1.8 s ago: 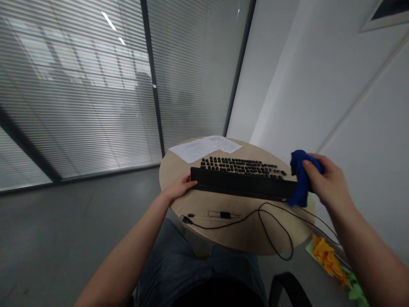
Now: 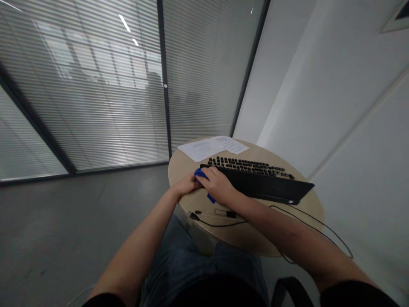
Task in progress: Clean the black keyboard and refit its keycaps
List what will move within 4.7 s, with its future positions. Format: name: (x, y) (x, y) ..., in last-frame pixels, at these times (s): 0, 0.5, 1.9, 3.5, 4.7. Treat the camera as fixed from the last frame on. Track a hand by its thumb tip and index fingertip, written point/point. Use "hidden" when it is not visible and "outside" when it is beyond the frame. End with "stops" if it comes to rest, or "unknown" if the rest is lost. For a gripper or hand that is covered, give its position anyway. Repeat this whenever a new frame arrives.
black keyboard: (254, 184) (248, 181) (243, 176) hidden (248, 180)
blue cloth: (201, 175) (222, 175) (237, 172) (296, 191) (202, 181)
right hand: (202, 181)/(197, 177) (224, 178)/(217, 173) (240, 181)/(233, 177) (304, 192)/(303, 188) (200, 188)/(199, 189)

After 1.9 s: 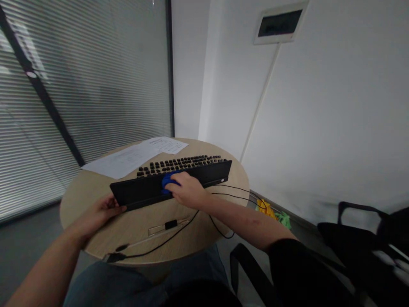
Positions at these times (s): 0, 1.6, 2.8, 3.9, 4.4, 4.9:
black keyboard: (179, 182) hidden (181, 186) (179, 185) (179, 184) (183, 190)
blue cloth: (169, 182) (227, 178) (122, 210) (208, 182) (231, 172) (261, 169)
right hand: (173, 190)/(166, 188) (233, 176)/(231, 174) (121, 221)/(120, 223) (210, 191)/(208, 192) (232, 174)/(229, 173) (265, 161)/(266, 148)

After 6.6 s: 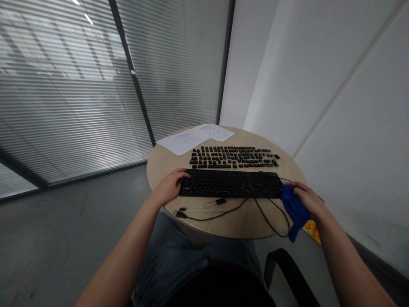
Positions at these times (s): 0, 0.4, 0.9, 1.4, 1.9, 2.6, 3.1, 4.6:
blue cloth: (295, 208) (296, 207) (294, 209) (298, 210) (252, 214) (294, 187) (240, 210) (237, 204)
left hand: (181, 181)/(190, 179) (181, 178)/(189, 176) (180, 182)/(189, 181) (177, 175)/(182, 171) (239, 229)/(256, 210) (217, 188)/(222, 183) (213, 209)/(215, 211) (219, 212)/(228, 203)
right hand: (293, 193)/(284, 186) (296, 194)/(289, 184) (295, 195)/(286, 188) (304, 197)/(297, 185) (259, 203)/(260, 189) (303, 186)/(329, 161) (256, 214)/(238, 205) (246, 214)/(231, 204)

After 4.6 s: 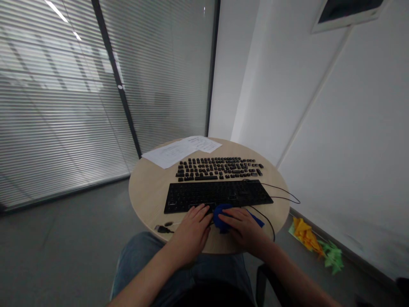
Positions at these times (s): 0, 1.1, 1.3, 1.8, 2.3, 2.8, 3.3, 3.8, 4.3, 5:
blue cloth: (225, 217) (234, 223) stops
black keycap: hidden hidden hidden hidden hidden (189, 162) (187, 151) (171, 181) (172, 186) (174, 185)
left hand: (205, 227)/(215, 217) (179, 159)/(181, 161) (187, 156)/(188, 157) (186, 160)/(189, 160) (189, 158)/(190, 158) (188, 162)/(190, 162) (185, 153)/(186, 153) (168, 182)/(171, 181) (170, 186)/(173, 185) (172, 185)/(174, 187)
right hand: (233, 227)/(218, 218) (226, 169)/(221, 169) (224, 170)/(219, 170) (224, 174)/(219, 173) (227, 173)/(222, 173) (227, 174)/(223, 174) (228, 173)/(224, 174) (226, 175)/(223, 176) (225, 177)/(222, 178) (225, 178)/(223, 180)

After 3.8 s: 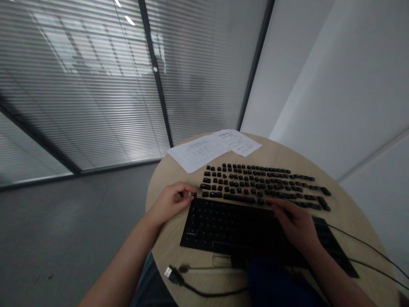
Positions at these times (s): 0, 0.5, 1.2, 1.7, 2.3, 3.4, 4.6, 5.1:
black keycap: (224, 165) (224, 165) (224, 165) (224, 165) (224, 165) (223, 160) (205, 201) (206, 201)
left hand: (192, 197)/(195, 194) (193, 201)/(197, 199) (195, 202)/(198, 204) (195, 202)/(197, 205) (194, 198)/(197, 199) stops
right hand: (275, 206)/(267, 204) (271, 206)/(264, 203) (271, 208)/(265, 206) (265, 208)/(259, 205) (239, 175)/(234, 175) (224, 162)/(221, 162) (211, 203)/(205, 204) (211, 204)/(206, 205)

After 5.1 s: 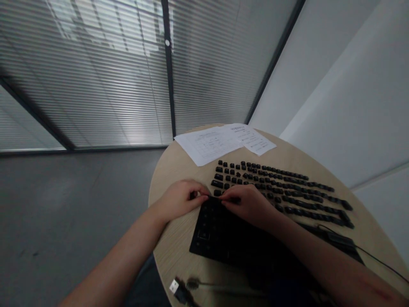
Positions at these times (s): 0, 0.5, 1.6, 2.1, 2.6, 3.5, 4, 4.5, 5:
black keycap: (243, 163) (243, 163) (244, 159) (243, 186) (226, 202) stops
right hand: (224, 204)/(218, 204) (222, 205)/(216, 207) (246, 162)/(241, 161) (246, 187)/(241, 181) (231, 207)/(224, 202) (230, 207)/(222, 203) (230, 207)/(223, 203) (230, 207)/(222, 204) (227, 209)/(222, 205)

